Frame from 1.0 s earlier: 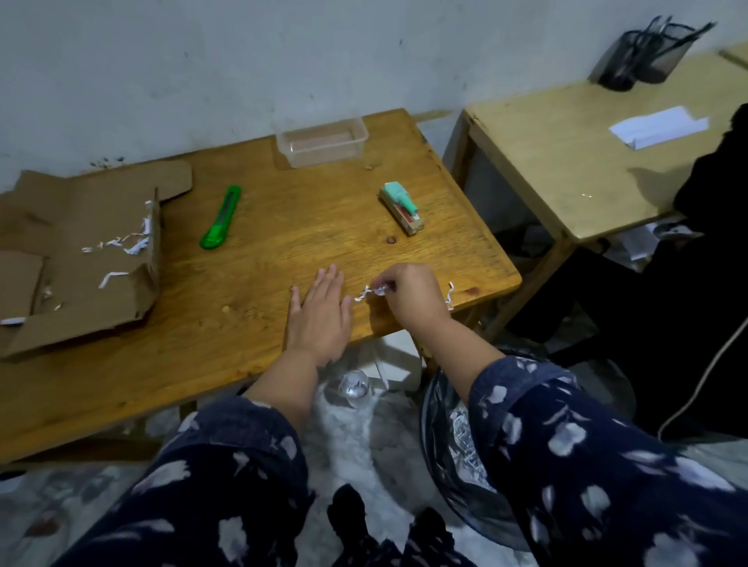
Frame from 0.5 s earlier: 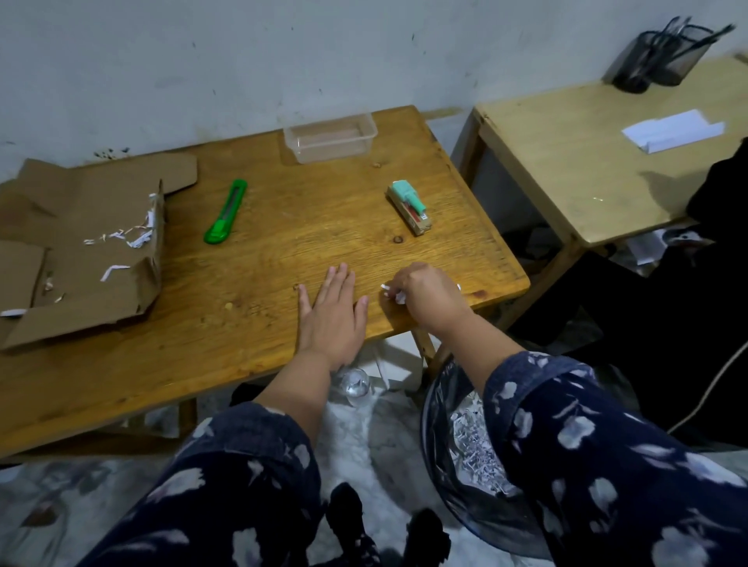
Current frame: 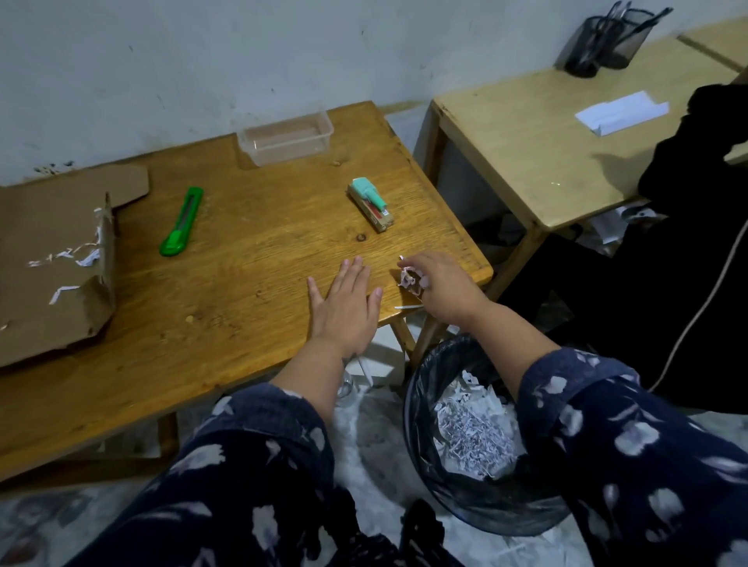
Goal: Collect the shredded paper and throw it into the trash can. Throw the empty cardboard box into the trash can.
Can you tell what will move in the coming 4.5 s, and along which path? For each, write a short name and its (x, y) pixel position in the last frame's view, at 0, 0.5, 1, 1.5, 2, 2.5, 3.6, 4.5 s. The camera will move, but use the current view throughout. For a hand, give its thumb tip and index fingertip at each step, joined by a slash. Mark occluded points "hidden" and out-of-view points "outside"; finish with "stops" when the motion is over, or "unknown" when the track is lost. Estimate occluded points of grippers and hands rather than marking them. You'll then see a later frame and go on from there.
white shredded paper scraps: (410, 279) (402, 295) (498, 336) hidden hidden hidden hidden hidden
open brown cardboard box: (44, 263) (44, 263) (44, 263) (44, 263) (44, 263) (44, 263) (52, 273) (183, 270)
left hand: (379, 284)/(366, 259) (383, 285)/(367, 259) (448, 275)/(439, 245) (455, 275)/(446, 245) (452, 282)/(444, 252) (207, 271)/(211, 246) outside (64, 273)/(57, 222)
right hand: (426, 290)/(399, 261) (416, 307)/(405, 301) (505, 338)/(503, 337) (500, 399)/(494, 396) (524, 354)/(508, 348) (310, 265)/(294, 269) (99, 238)/(108, 204) (227, 229)/(231, 182)

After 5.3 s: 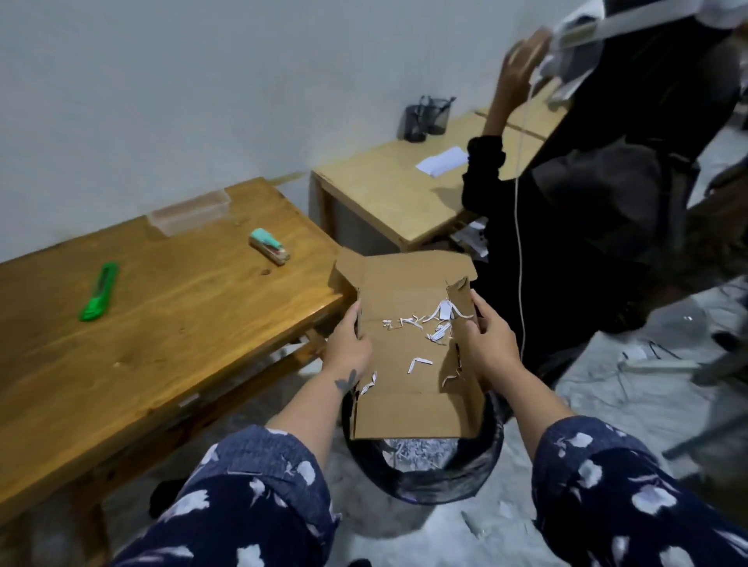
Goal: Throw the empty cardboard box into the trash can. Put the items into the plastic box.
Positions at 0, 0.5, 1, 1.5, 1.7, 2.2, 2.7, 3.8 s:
open brown cardboard box: (411, 343) (433, 400) (415, 418) (417, 425) (416, 425) (416, 425) (416, 425) hidden
teal and metal stapler: (269, 246) (269, 246) (269, 246) (269, 246) (269, 246) (269, 246) (271, 247) (187, 215)
left hand: (372, 325)/(361, 292) (413, 373)/(404, 351) (397, 427)/(392, 406) (406, 419)/(395, 403) (408, 394)/(396, 380) (305, 323)/(298, 311) (195, 291)/(196, 279) (180, 254)/(170, 241)
right hand: (464, 319)/(467, 287) (484, 380)/(479, 356) (446, 415)/(441, 395) (444, 414)/(442, 398) (449, 389)/(443, 376) (356, 303)/(347, 294) (271, 259)/(273, 242) (187, 208)/(172, 197)

